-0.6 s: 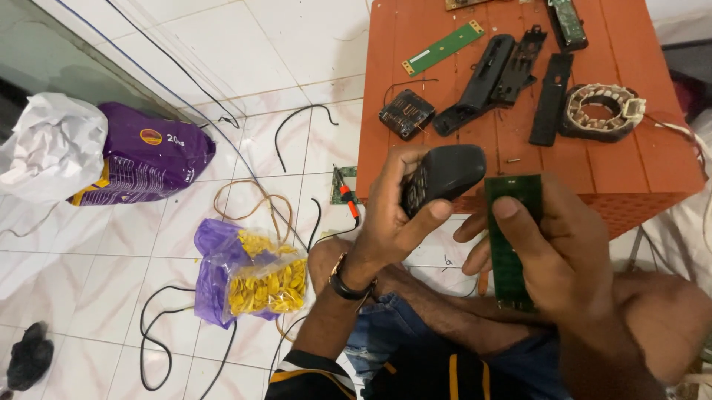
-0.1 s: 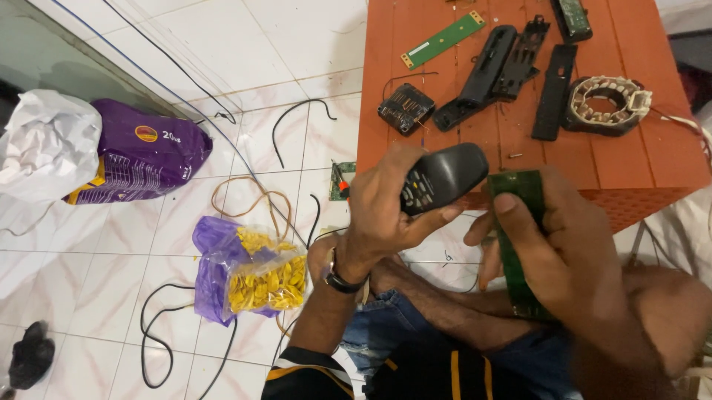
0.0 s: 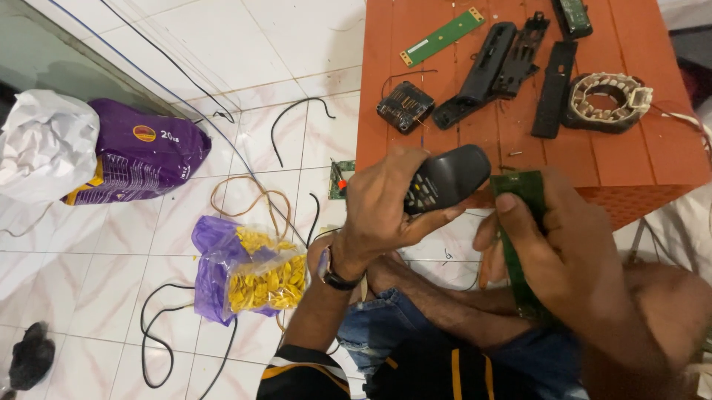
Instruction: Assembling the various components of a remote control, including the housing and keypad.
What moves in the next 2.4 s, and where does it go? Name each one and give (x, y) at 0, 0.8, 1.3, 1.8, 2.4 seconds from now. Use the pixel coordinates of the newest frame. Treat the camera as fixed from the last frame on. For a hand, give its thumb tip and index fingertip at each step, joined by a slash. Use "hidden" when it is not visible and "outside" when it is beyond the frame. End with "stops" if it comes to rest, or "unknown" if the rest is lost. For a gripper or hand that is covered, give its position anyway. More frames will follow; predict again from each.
black remote housing with keypad: (446, 180) (442, 175) (431, 179) (437, 202) (443, 212)
dark green remote circuit board: (526, 247) (522, 224) (499, 195) (495, 196) (490, 201)
left hand: (463, 203)/(431, 154) (455, 199)/(429, 155) (440, 189)/(426, 155) (442, 200)/(431, 182) (448, 211)/(440, 179)
right hand: (504, 203)/(495, 194) (489, 191)/(492, 197) (479, 194)/(471, 179) (459, 232)/(484, 187) (459, 239)/(500, 200)

